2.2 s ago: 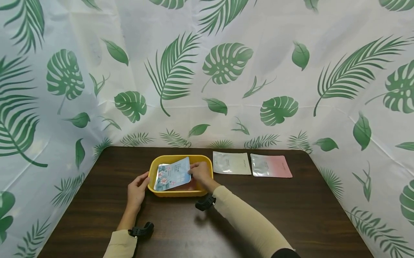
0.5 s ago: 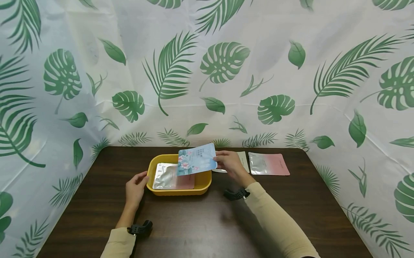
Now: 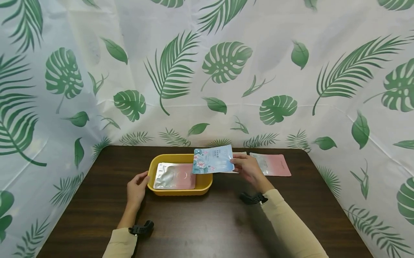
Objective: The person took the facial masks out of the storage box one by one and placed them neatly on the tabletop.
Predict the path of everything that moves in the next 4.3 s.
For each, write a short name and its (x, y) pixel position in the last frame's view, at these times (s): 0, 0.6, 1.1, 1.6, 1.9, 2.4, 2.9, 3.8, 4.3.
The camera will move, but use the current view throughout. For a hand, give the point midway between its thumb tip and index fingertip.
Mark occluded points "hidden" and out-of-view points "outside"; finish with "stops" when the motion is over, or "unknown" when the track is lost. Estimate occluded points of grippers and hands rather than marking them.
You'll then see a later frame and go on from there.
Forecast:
blue floral facial mask packet: (213, 160) (232, 162) (239, 172) (237, 180) (236, 183) (235, 185) stops
right hand: (237, 158) (256, 161) (262, 171) (259, 178) (257, 181) (258, 185) (260, 188) (255, 172) (245, 164)

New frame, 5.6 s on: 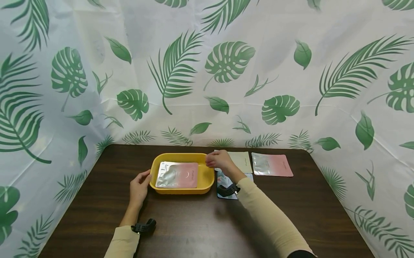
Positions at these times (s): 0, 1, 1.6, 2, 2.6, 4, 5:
pink and silver facial mask packet: (177, 175) (177, 175) (176, 174) (175, 174) (175, 173) (180, 169) (196, 163)
right hand: (213, 157) (201, 172) (201, 171) (200, 170) (199, 168) (205, 163) (221, 160)

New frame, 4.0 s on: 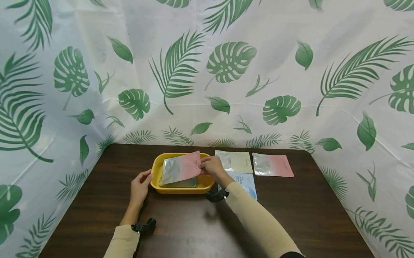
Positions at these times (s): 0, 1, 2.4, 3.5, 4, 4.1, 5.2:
pink and silver facial mask packet: (180, 168) (197, 163) (237, 165) (268, 177) (277, 183) (277, 183) (277, 188)
right hand: (206, 163) (222, 160) (263, 165) (293, 178) (302, 184) (302, 184) (305, 188)

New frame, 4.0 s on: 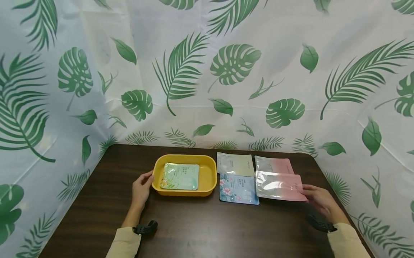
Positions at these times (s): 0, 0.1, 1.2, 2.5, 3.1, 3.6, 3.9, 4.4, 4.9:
right hand: (305, 187) (306, 188) (308, 192) (296, 180) (280, 176) (266, 171) (257, 167) (243, 163) (232, 158)

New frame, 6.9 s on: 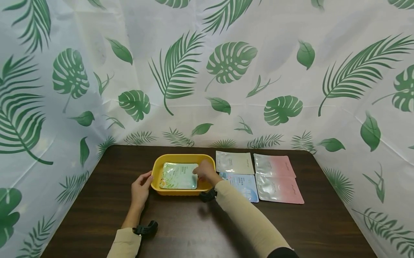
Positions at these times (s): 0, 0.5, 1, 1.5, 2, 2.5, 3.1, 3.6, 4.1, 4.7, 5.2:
green floral facial mask packet: (179, 176) (177, 176) (176, 176) (175, 175) (175, 175) (177, 173) (183, 169) (190, 168) (204, 170) (226, 178) (241, 193)
right hand: (202, 174) (202, 173) (201, 174) (197, 172) (197, 172) (198, 167) (205, 164) (214, 164) (229, 167) (251, 177) (265, 190)

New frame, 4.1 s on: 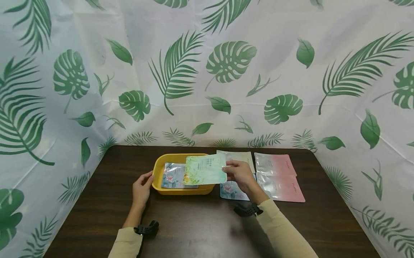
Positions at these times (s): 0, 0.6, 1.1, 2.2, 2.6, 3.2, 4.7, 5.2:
green floral facial mask packet: (205, 170) (227, 177) (242, 192) (242, 214) stops
right hand: (229, 166) (252, 176) (265, 189) (264, 211) (266, 214) (271, 214) (242, 166) (229, 160)

